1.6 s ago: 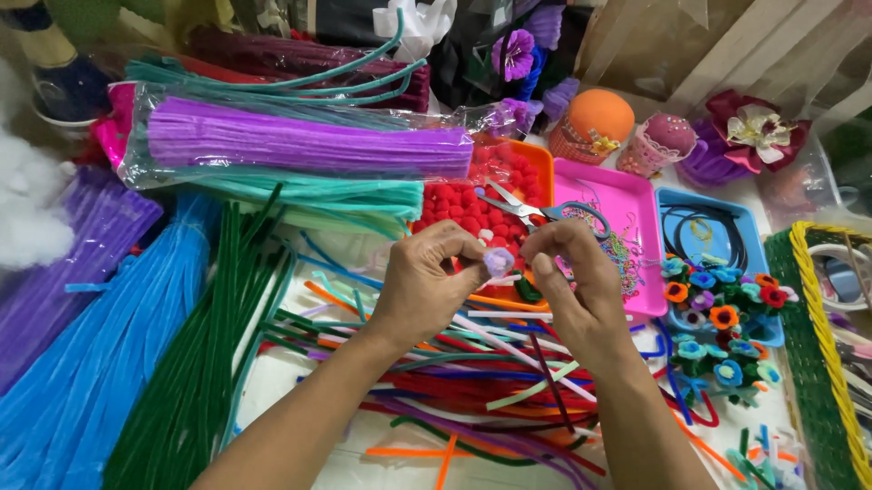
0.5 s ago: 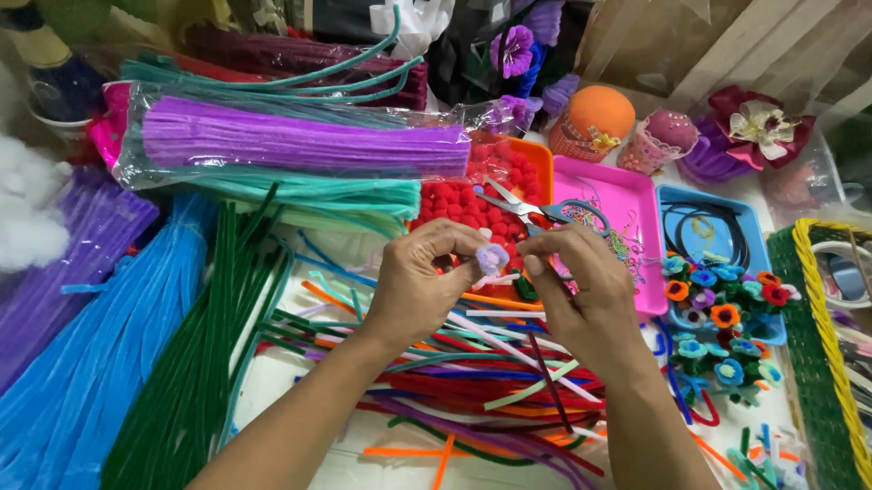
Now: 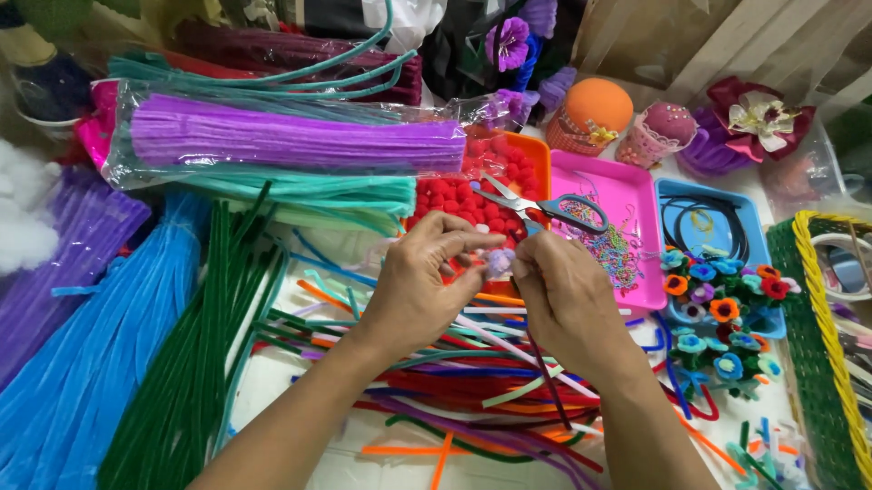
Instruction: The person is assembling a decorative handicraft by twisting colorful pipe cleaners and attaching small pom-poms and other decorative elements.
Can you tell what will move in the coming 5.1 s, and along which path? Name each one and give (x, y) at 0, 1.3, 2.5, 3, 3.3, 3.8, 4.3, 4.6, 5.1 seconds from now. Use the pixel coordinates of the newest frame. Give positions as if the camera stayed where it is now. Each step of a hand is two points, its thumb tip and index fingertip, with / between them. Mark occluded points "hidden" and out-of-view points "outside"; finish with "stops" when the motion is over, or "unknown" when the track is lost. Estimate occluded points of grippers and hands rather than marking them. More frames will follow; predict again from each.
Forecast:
small lavender pipe-cleaner flower: (499, 261) (482, 244) (491, 270) (496, 260) (496, 260) (495, 269) (497, 260) (492, 272) (492, 261)
left hand: (488, 268)/(501, 241) (471, 233)/(473, 243) (478, 279)/(491, 255) (486, 270)/(492, 245) (487, 271)/(493, 241) (479, 287)/(491, 253) (488, 275)/(495, 239) (478, 285)/(490, 257) (482, 277)/(489, 240)
right hand: (515, 264)/(518, 268) (500, 258)/(494, 260) (504, 286)/(505, 286) (504, 270)/(503, 281) (503, 271)/(503, 281) (513, 285)/(513, 290) (510, 275)/(509, 286) (511, 285)/(509, 287) (506, 278)/(507, 289)

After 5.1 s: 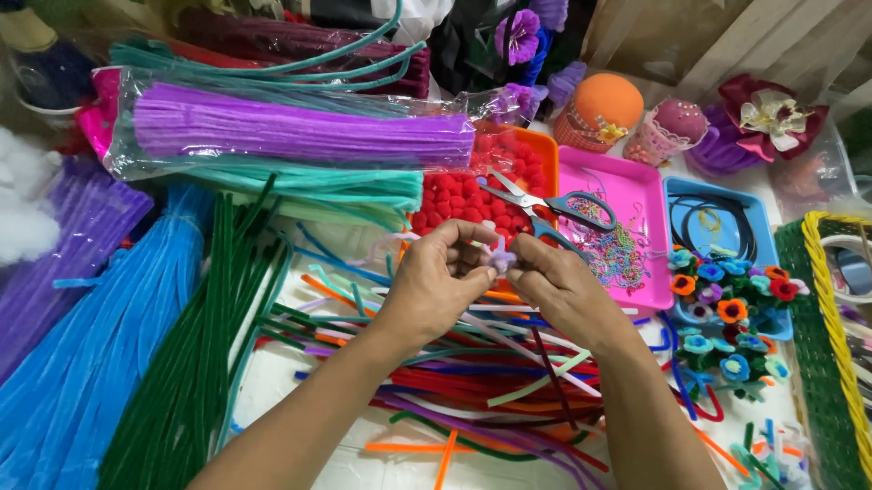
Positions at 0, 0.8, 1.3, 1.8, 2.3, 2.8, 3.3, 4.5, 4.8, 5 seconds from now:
small lavender pipe-cleaner flower: (500, 257) (491, 274) (498, 263) (496, 263) (497, 255) (491, 253) (503, 257) (500, 277) stops
left hand: (489, 273)/(497, 236) (476, 286)/(490, 261) (501, 279)/(504, 254) (494, 274)/(492, 258) (505, 264)/(501, 253) (500, 258)/(494, 254) (512, 281)/(512, 235) (510, 282)/(508, 266) (515, 287)/(511, 277) (509, 285)/(507, 283)
right hand: (513, 275)/(514, 286) (518, 291)/(514, 290) (512, 279)/(511, 288) (509, 284)/(504, 290) (513, 277)/(505, 281) (509, 267)/(506, 283) (514, 271)/(492, 279) (498, 276)/(487, 286) stops

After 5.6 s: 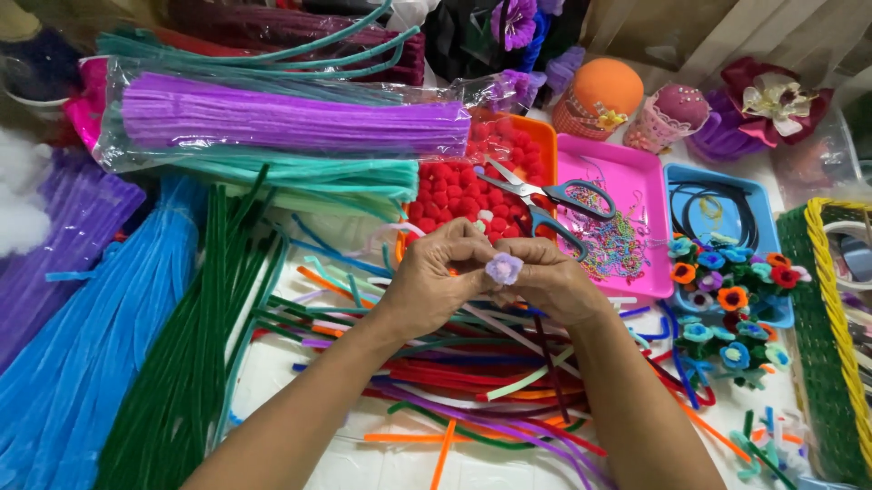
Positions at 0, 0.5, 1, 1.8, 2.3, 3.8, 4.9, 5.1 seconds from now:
small lavender pipe-cleaner flower: (503, 268) (512, 250) (497, 254) (491, 263) (495, 264) (503, 269) (509, 241) (494, 247)
left hand: (509, 275)/(506, 269) (499, 259)/(511, 234) (485, 260)/(497, 238) (475, 271)/(493, 217) (482, 267)/(498, 216) (505, 266)/(509, 258) (488, 245)/(499, 217) (507, 265)/(511, 235)
right hand: (503, 271)/(500, 283) (510, 253)/(501, 259) (522, 229)/(492, 224) (504, 258)/(500, 257) (518, 259)/(505, 261) (507, 260)/(494, 279) (527, 237)/(513, 264) (510, 246)/(499, 268)

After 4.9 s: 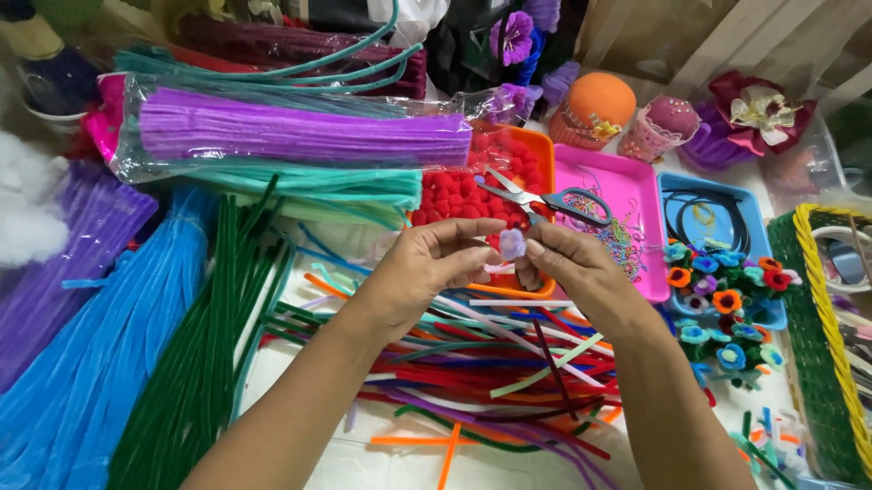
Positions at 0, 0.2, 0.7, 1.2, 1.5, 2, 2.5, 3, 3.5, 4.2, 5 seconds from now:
small lavender pipe-cleaner flower: (512, 245) (498, 251) (471, 237) (472, 245) stops
left hand: (493, 249)/(502, 222) (510, 268)/(513, 240) (472, 248)/(476, 240) (463, 258)/(470, 244) (461, 260)/(470, 246) (467, 260)/(476, 249) (465, 260)/(476, 249) (464, 258)/(474, 248) (467, 261)/(478, 249) (465, 257)/(474, 246) (465, 250)/(470, 241)
right hand: (529, 242)/(516, 267) (513, 250)/(502, 272) (525, 273)/(529, 278) (515, 281)/(515, 287) (534, 274)/(531, 278) (533, 286)/(537, 290) (490, 335)/(490, 322) (496, 334)/(492, 324) (495, 333)/(494, 325) (495, 325)/(494, 317) (527, 273)/(525, 269)

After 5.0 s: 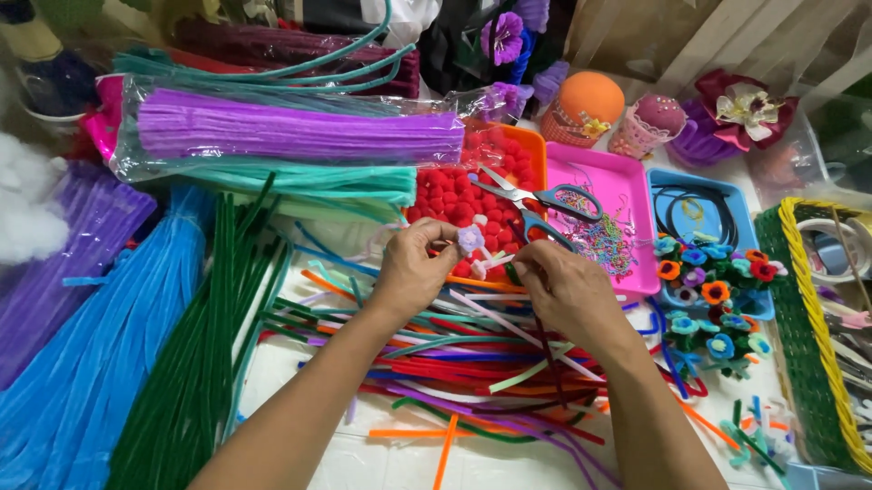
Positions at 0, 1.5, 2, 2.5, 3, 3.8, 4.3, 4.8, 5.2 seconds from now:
small lavender pipe-cleaner flower: (470, 238) (455, 213) (455, 217) (457, 220) (451, 217) (444, 217) (450, 217) (415, 197) (412, 196)
dark green pipe cleaner: (482, 433) (459, 422) (490, 389) (532, 344) (516, 319) (552, 302) (516, 316) (496, 299) (482, 292)
purple pipe cleaner: (495, 419) (479, 413) (505, 402) (550, 383) (549, 371) (532, 346) stops
left hand: (460, 246)/(464, 238) (456, 224)/(454, 219) (457, 228)/(455, 224) (461, 232)/(459, 226) (477, 225)/(476, 216) (465, 223)/(463, 220) (475, 223)/(474, 217) (445, 200)/(446, 201) (441, 197)/(437, 211)
right hand: (521, 268)/(519, 264) (430, 410)/(431, 403) (423, 389)/(419, 394) (535, 289)/(524, 278) (483, 237)/(481, 236) (515, 209)/(501, 206) (487, 233)/(477, 174) (507, 340)/(473, 329) (503, 364)/(475, 356)

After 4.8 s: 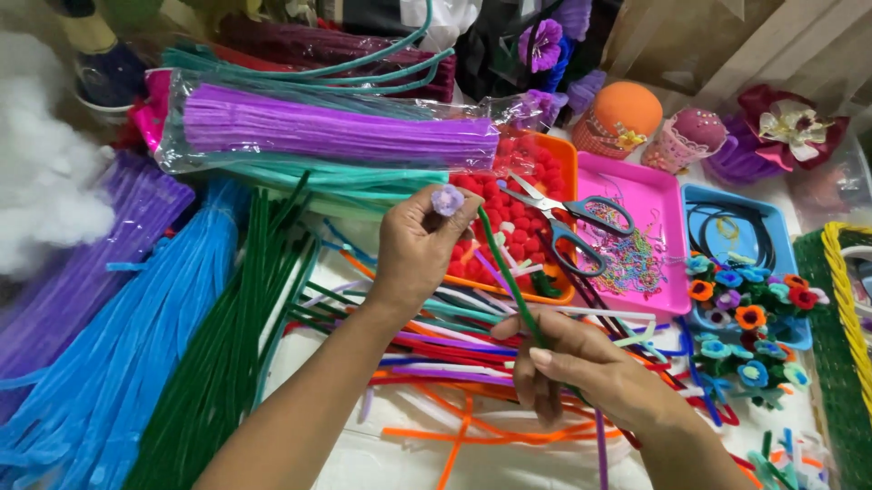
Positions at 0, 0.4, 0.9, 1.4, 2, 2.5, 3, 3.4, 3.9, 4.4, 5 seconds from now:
small lavender pipe-cleaner flower: (447, 200) (443, 199) (412, 180) (437, 199) (439, 203) (465, 224) (469, 226) (489, 223) (508, 251) (511, 254) (514, 256)
dark green pipe cleaner: (523, 308) (508, 300) (468, 330) (535, 336) (546, 279) (562, 282) (551, 272) (552, 277) (551, 262) stops
left hand: (476, 205)/(477, 206) (472, 202)/(467, 216) (442, 178)/(446, 187) (470, 200)/(473, 202) (472, 202)/(476, 208) (496, 226)/(494, 235) (503, 230)/(496, 244) (489, 237)/(504, 223) (512, 261)/(518, 263) (515, 261)/(517, 251) (510, 275)/(517, 256)
right hand: (532, 350)/(497, 336) (524, 374)/(495, 364) (539, 413)/(512, 415) (520, 325)/(477, 326) (557, 297)/(537, 319) (553, 294)/(529, 282) (576, 283)/(559, 260) (580, 281)/(579, 288) (580, 258)/(580, 275) (567, 256)/(568, 265) (570, 263)/(562, 275)

